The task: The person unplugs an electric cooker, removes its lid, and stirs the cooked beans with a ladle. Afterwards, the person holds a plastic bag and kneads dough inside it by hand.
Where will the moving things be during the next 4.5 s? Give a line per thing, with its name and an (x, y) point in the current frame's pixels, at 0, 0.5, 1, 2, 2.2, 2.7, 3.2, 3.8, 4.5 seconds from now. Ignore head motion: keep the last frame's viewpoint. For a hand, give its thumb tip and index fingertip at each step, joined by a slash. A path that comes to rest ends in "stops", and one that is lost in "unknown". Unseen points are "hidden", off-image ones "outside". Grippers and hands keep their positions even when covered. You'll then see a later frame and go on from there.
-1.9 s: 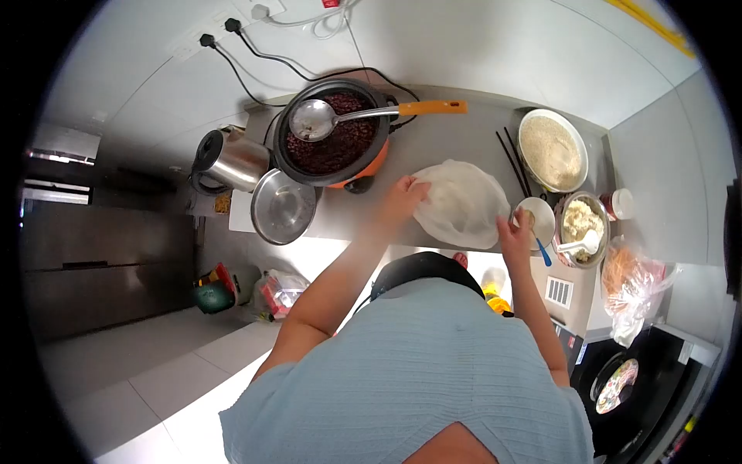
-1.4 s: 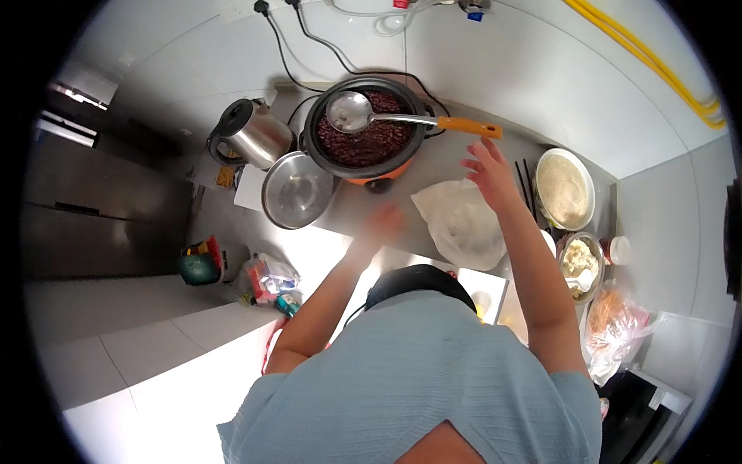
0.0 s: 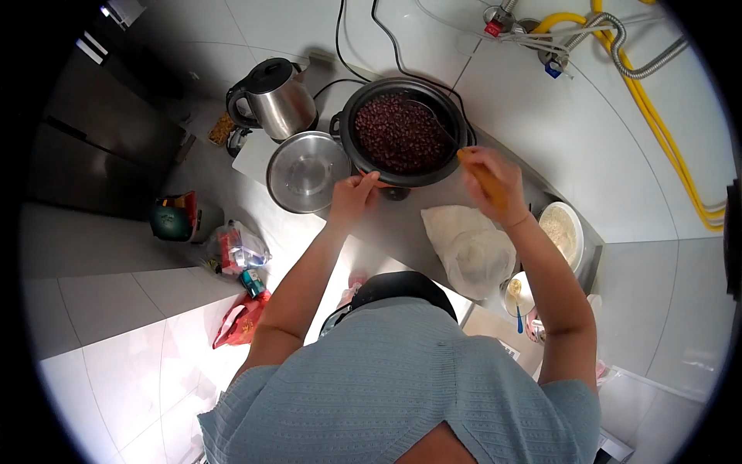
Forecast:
metal ladle with orange handle: (457, 148) (468, 136) (483, 131) (451, 149) (468, 145) (475, 142) (491, 132) (467, 139) (439, 166)
left hand: (377, 173)/(373, 193) (376, 172)/(374, 190) (378, 172)/(373, 190) (373, 172)/(378, 186) (374, 172)/(379, 186) (377, 172)/(381, 185) (376, 175)/(380, 189) (370, 210)/(374, 223) (374, 173)/(378, 187)
right hand: (464, 176)/(468, 163) (501, 124)/(493, 129) (526, 125)/(514, 126) (458, 187)/(461, 175) (476, 152)/(480, 148) (512, 127)/(504, 132) (534, 126)/(524, 129) (481, 189)/(486, 172) (441, 210)/(446, 196)

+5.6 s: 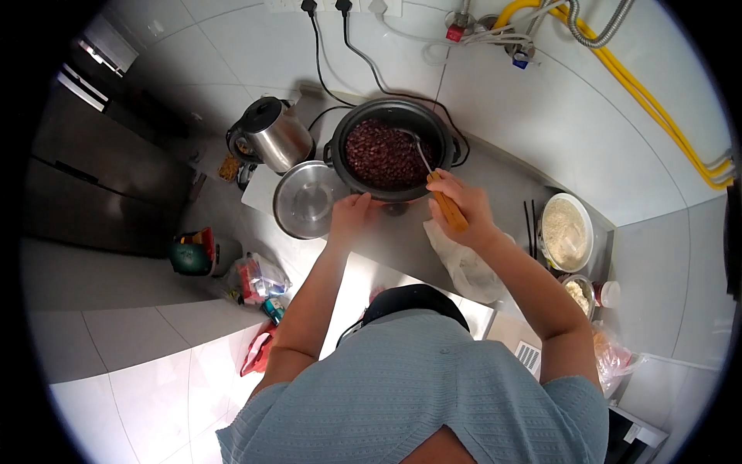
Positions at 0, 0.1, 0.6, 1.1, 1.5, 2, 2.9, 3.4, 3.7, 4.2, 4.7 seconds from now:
metal ladle with orange handle: (427, 166) (427, 169) (418, 176) (427, 162) (457, 149) (444, 161) (454, 164) stops
translucent plastic bag of dough: (472, 266) (472, 266) (472, 266) (472, 266) (472, 266) (472, 266) (472, 266) (491, 246) (482, 254) (483, 249) (475, 242)
left hand: (369, 191)/(375, 206) (368, 193)/(374, 206) (368, 192)/(373, 206) (368, 192)/(374, 206) (369, 190)/(377, 204) (372, 200)/(380, 208) (471, 259)/(450, 229) (461, 218)/(463, 220) (431, 225)/(434, 226) (466, 229)/(458, 226) (448, 219)/(453, 213)
right hand: (431, 204)/(433, 186) (434, 212)/(435, 194) (433, 230)/(424, 214) (432, 203)/(427, 184) (480, 155)/(475, 150) (458, 208)/(459, 191) (516, 230)/(530, 216) (536, 248)/(522, 239) (527, 272)/(523, 256) (503, 257)/(495, 252) (503, 249)/(491, 250)

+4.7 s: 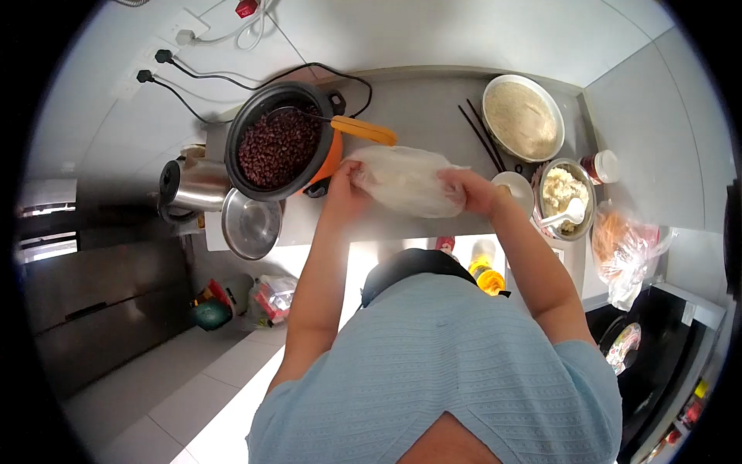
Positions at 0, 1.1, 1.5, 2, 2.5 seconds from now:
translucent plastic bag of dough: (406, 181) (416, 179) (415, 185) (380, 203) (329, 214)
left hand: (367, 171)/(375, 161) (376, 167)/(362, 172) (379, 172)/(382, 180) (324, 195)/(355, 183) (270, 220)/(304, 199)
right hand: (441, 173)/(433, 179) (437, 175)/(441, 165) (434, 181)/(433, 167) (418, 204)/(394, 184) (343, 219)/(325, 192)

